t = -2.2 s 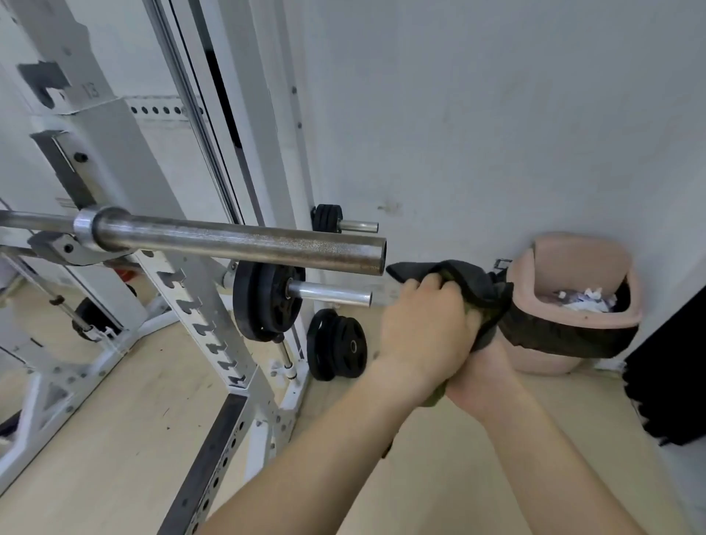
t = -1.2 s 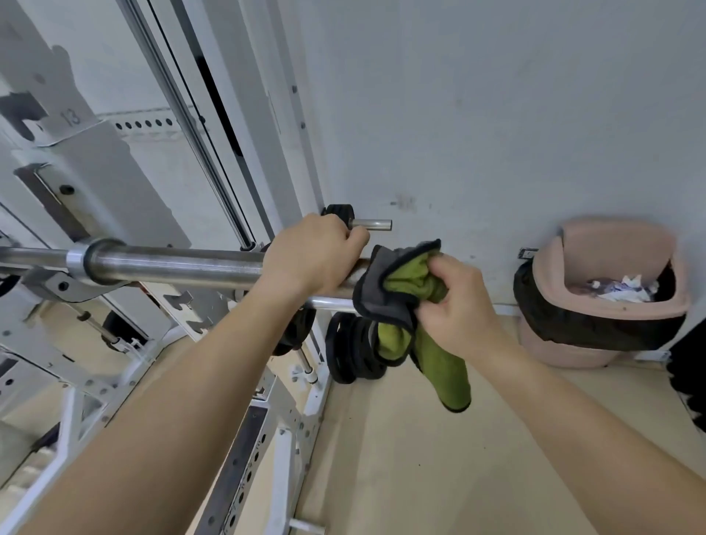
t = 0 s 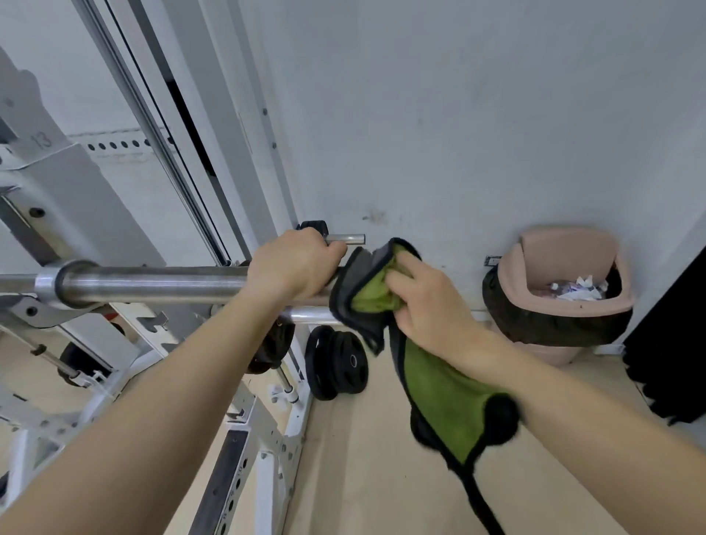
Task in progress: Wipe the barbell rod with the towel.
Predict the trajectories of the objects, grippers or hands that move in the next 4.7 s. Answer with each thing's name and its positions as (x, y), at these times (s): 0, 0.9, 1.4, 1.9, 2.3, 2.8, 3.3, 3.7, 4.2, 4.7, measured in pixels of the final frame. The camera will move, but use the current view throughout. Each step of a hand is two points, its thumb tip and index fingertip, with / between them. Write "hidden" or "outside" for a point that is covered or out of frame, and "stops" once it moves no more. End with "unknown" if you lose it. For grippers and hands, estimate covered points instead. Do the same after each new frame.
green and gray towel: (414, 353) (380, 297) (398, 384) (171, 526) outside outside outside outside outside outside
left hand: (333, 240)/(314, 268) (331, 236)/(312, 265) (319, 233)/(307, 270) (146, 447)/(168, 398) outside outside outside outside outside outside
right hand: (405, 296)/(390, 292) (409, 307)/(396, 300) (396, 307)/(388, 281) (190, 435)/(165, 414) outside outside outside outside outside outside

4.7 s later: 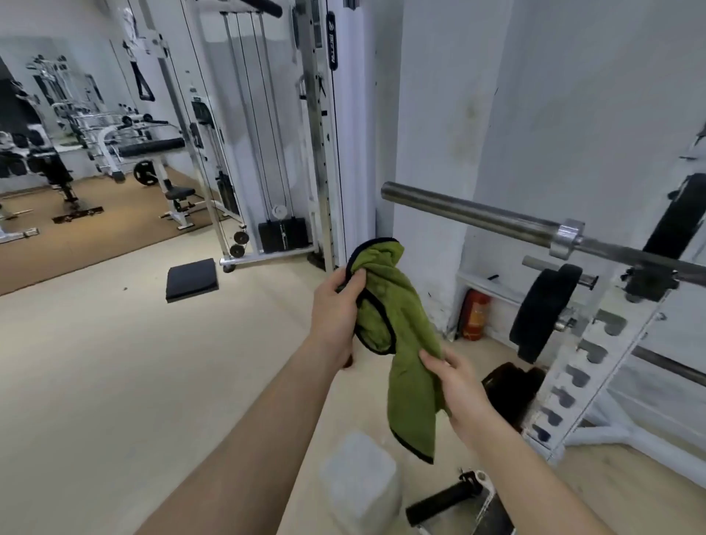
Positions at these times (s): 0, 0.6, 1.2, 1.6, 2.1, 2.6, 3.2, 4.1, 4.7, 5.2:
green and gray towel: (399, 331) (432, 194) (421, 203) (427, 204) (510, 230) (425, 203) (483, 224) (443, 205) (426, 204) (457, 211)
left hand: (362, 274)/(373, 269) (404, 187)/(412, 174) (416, 183)/(415, 189) (425, 181)/(421, 187) (510, 197)/(507, 200) (420, 190)/(415, 188) (485, 191)/(479, 196) (397, 176)/(409, 188) (396, 195)/(400, 200) (451, 180)/(460, 186)
right hand: (419, 354)/(412, 352) (454, 181)/(453, 176) (434, 184)/(445, 200) (449, 185)/(454, 202) (541, 207)/(556, 227) (444, 186)/(445, 204) (505, 201)/(515, 221) (410, 182)/(420, 187) (387, 180)/(398, 189) (473, 194)/(488, 202)

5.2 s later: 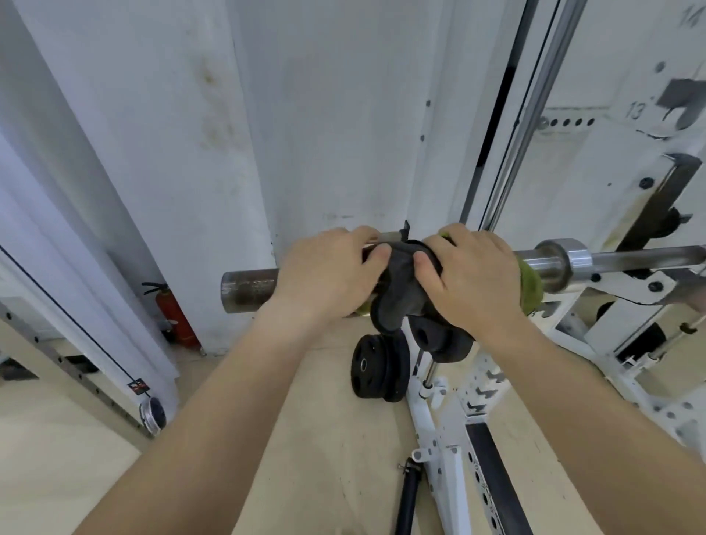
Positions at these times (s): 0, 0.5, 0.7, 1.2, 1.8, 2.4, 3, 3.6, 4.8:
green and gray towel: (406, 285) (380, 287) (359, 300) (474, 292) (255, 292) (405, 290) (350, 313) (458, 283) (451, 281)
left hand: (384, 240)/(381, 236) (358, 249)/(342, 258) (231, 254)/(229, 267) (451, 246)/(440, 255) (217, 231)/(262, 254) (228, 267)/(249, 250) (197, 217)/(263, 231) (232, 245)/(266, 234) (419, 288)/(430, 260)
right hand: (422, 248)/(429, 246) (393, 247)/(402, 254) (269, 256)/(290, 272) (490, 237)/(490, 248) (264, 260)/(286, 268) (425, 243)/(429, 248) (242, 265)/(264, 262) (483, 237)/(478, 243) (457, 248)/(457, 253)

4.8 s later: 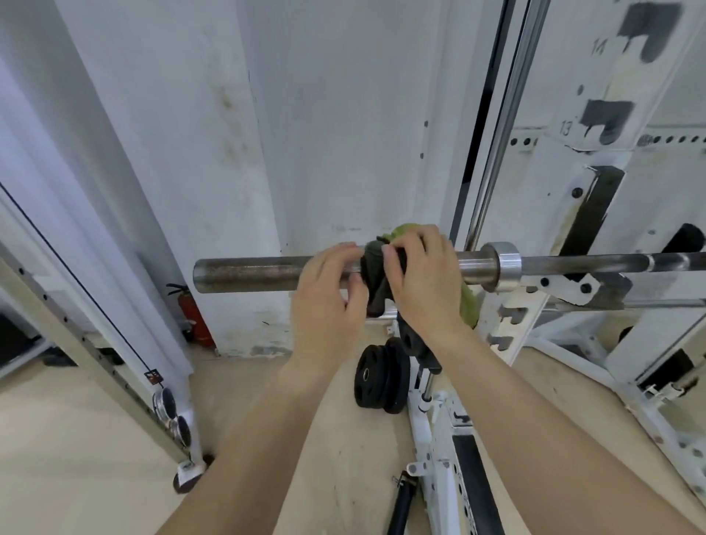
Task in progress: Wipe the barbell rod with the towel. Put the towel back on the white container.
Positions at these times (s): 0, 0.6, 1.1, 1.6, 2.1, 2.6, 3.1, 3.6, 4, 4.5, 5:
green and gray towel: (388, 274) (397, 406) outside outside outside outside outside outside outside outside outside
left hand: (349, 275)/(361, 252) (350, 322)/(353, 336) (329, 470)/(321, 511) outside (280, 491)/(303, 508) (405, 522)/(434, 501) outside outside outside outside outside
right hand: (391, 244)/(397, 250) (431, 310)/(391, 339) outside/(330, 531) (442, 444)/(433, 510) (596, 390)/(586, 421) outside (408, 363)/(362, 386) (460, 431)/(457, 454) outside outside outside

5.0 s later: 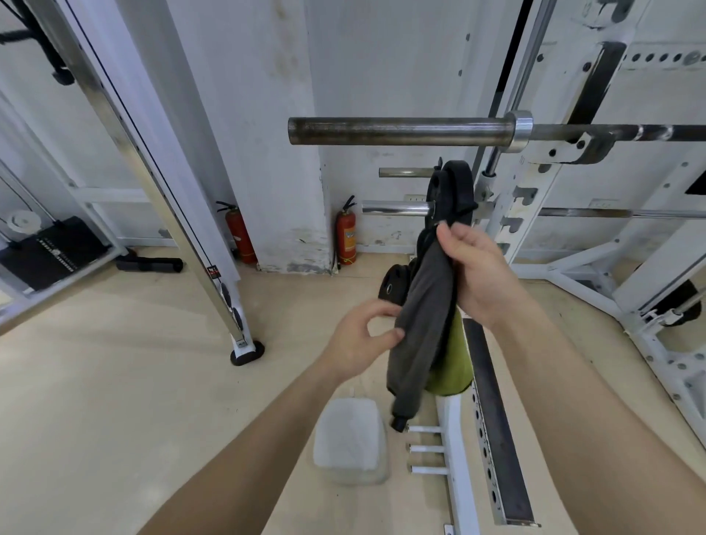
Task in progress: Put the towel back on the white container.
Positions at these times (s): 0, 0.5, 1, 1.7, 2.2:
green and gray towel: (428, 325) (464, 290) (453, 309) (377, 362) (354, 338)
left hand: (404, 334)/(407, 315) (425, 305)/(415, 298) (352, 303)/(348, 306) (366, 318)/(364, 290) (342, 329)/(334, 322)
right hand: (432, 229)/(424, 242) (493, 162)/(476, 183) (508, 227)/(504, 242) (378, 316)/(379, 305) (373, 316)/(372, 312)

